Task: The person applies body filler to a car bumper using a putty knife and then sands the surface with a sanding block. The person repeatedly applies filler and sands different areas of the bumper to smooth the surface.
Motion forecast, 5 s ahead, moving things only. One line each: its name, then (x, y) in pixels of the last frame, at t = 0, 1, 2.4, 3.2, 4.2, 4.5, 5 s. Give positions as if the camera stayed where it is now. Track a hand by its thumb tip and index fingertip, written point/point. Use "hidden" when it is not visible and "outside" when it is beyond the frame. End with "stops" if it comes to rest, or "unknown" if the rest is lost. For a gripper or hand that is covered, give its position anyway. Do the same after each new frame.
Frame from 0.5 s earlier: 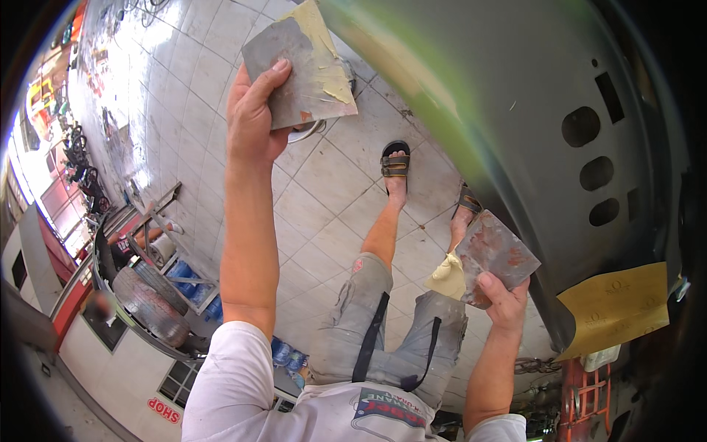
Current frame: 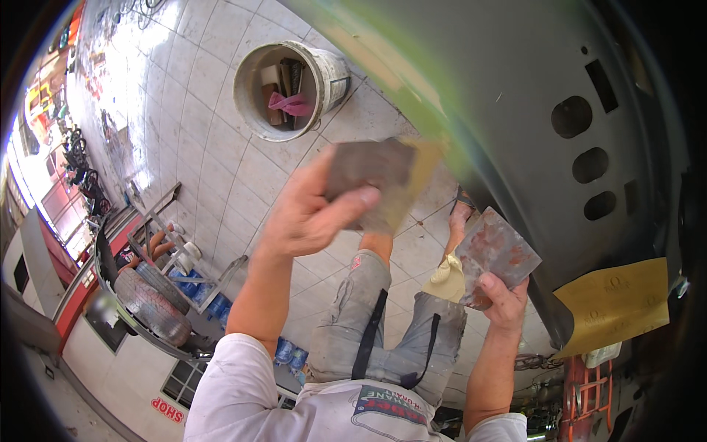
metal putty knife with filler-smeared edge: (381, 185) (394, 231) (410, 212) (527, 377) (568, 380) (586, 336) (576, 338)
rusty metal scraper with blob of filler: (486, 261) (475, 305) (466, 291) (529, 411) (556, 386) (591, 367) (587, 368)
black sandpaper sheet with yellow backing: (613, 304) (613, 304) (613, 304) (613, 304) (613, 304) (613, 262) (621, 191)
left hand: (373, 195)/(376, 150) (382, 228)/(390, 188) (393, 230)/(388, 201) (492, 404)/(513, 398) (555, 396)/(575, 362) (579, 282)/(574, 247) (583, 225)/(549, 182)
right hand: (481, 280)/(490, 239) (469, 319)/(472, 275) (469, 308)/(474, 272) (517, 429)/(538, 389) (554, 396)/(562, 373) (587, 380)/(598, 353) (586, 380)/(592, 350)

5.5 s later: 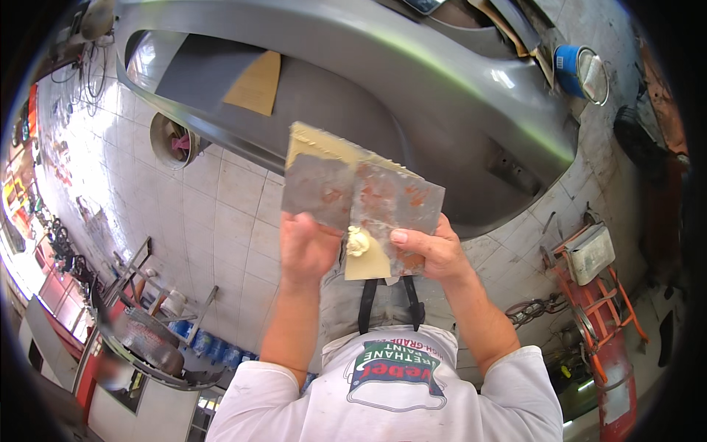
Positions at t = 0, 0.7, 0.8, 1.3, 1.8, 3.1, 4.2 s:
metal putty knife with filler-smeared edge: (323, 179) (389, 176) (378, 140) (379, 97) (388, 104) (342, 76) (482, 255)
rusty metal scraper with blob of filler: (392, 221) (557, 167) (558, 160) (543, 138) (542, 136) (545, 142) (512, 234)
left hand: (299, 213)/(307, 160) (379, 192)/(406, 166) (371, 158)/(402, 129) (369, 116)/(415, 95) (379, 124)/(422, 101) (334, 96)/(378, 73) (478, 279)/(502, 266)
right hand: (396, 234)/(383, 212) (570, 180)/(560, 160) (577, 171)/(566, 151) (558, 143)/(550, 125) (556, 142)/(551, 124) (561, 149)/(553, 132) (523, 238)/(505, 214)

